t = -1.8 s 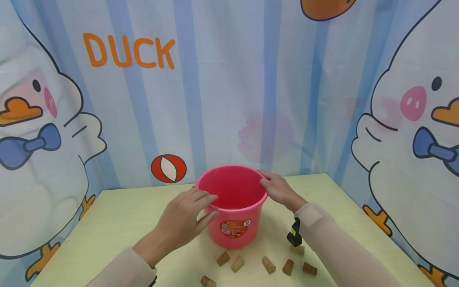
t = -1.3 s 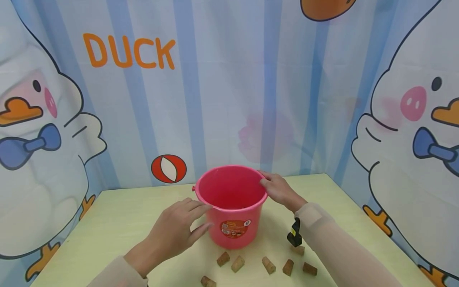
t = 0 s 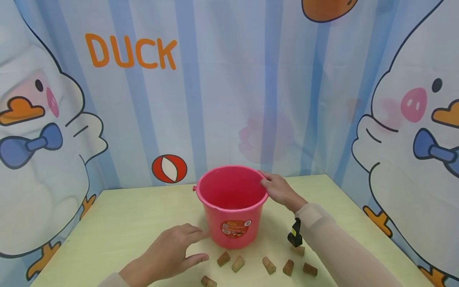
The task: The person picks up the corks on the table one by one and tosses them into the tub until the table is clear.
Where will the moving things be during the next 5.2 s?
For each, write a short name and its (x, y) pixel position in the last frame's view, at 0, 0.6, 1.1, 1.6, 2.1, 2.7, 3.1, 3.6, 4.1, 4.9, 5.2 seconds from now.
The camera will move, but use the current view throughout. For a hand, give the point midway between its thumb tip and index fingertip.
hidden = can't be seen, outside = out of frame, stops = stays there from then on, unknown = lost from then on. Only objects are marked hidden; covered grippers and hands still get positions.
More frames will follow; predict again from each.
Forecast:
tan cork: (209, 282) (209, 282) (209, 282) (209, 282) (209, 282) (209, 283) (210, 283) (211, 282) (210, 276) (212, 263) (214, 259)
left hand: (212, 239) (212, 249) (213, 261) (214, 271) (215, 275) (216, 279) (215, 278) (216, 277) (215, 270) (217, 259) (219, 254)

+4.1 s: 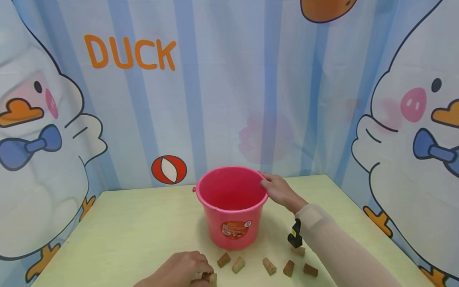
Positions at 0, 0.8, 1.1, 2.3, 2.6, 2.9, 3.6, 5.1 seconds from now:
tan cork: (210, 277) (212, 265) (214, 260) (216, 238) (217, 233) (218, 227) (220, 215) (227, 198)
left hand: (215, 271) (216, 260) (219, 255) (219, 233) (220, 228) (221, 223) (221, 213) (228, 197)

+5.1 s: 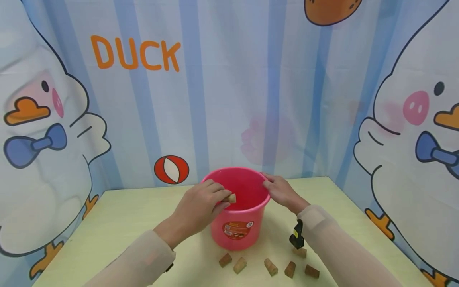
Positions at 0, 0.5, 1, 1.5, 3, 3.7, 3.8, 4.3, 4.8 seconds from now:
left hand: (231, 197) (231, 195) (231, 195) (232, 198) (226, 217) (224, 225) (224, 227) (225, 232) (227, 234)

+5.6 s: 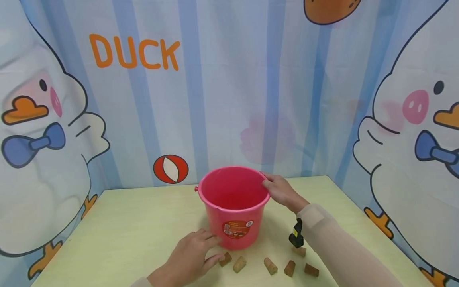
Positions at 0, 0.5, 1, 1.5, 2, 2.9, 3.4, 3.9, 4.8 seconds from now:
brown cork: (225, 259) (225, 259) (225, 259) (226, 258) (226, 258) (225, 253) (225, 250) (225, 247) (225, 243)
left hand: (226, 240) (228, 244) (229, 250) (228, 251) (227, 253) (226, 249) (227, 246) (227, 243) (229, 239)

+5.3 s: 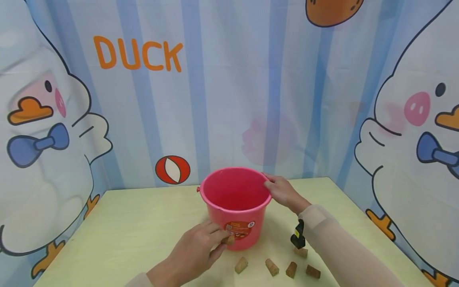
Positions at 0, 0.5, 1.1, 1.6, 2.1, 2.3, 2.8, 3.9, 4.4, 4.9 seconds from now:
brown cork: (229, 239) (229, 235) (229, 224) (229, 215) (230, 207) (231, 205) (231, 199) (233, 197) hidden hidden
left hand: (232, 235) (231, 230) (231, 219) (230, 214) (231, 207) (231, 204) (232, 198) stops

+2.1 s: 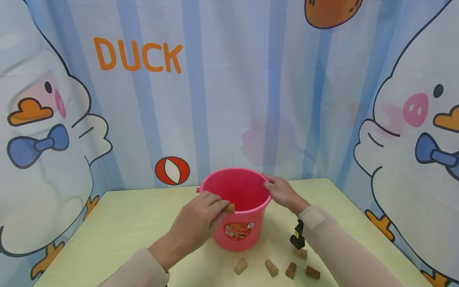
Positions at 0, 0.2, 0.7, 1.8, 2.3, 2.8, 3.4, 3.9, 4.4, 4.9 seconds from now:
brown cork: (229, 208) (230, 206) (231, 200) (233, 198) hidden hidden hidden hidden hidden hidden
left hand: (231, 207) (231, 205) (231, 199) (231, 194) (230, 194) (229, 197) (228, 205) (229, 213) (232, 221) (233, 230)

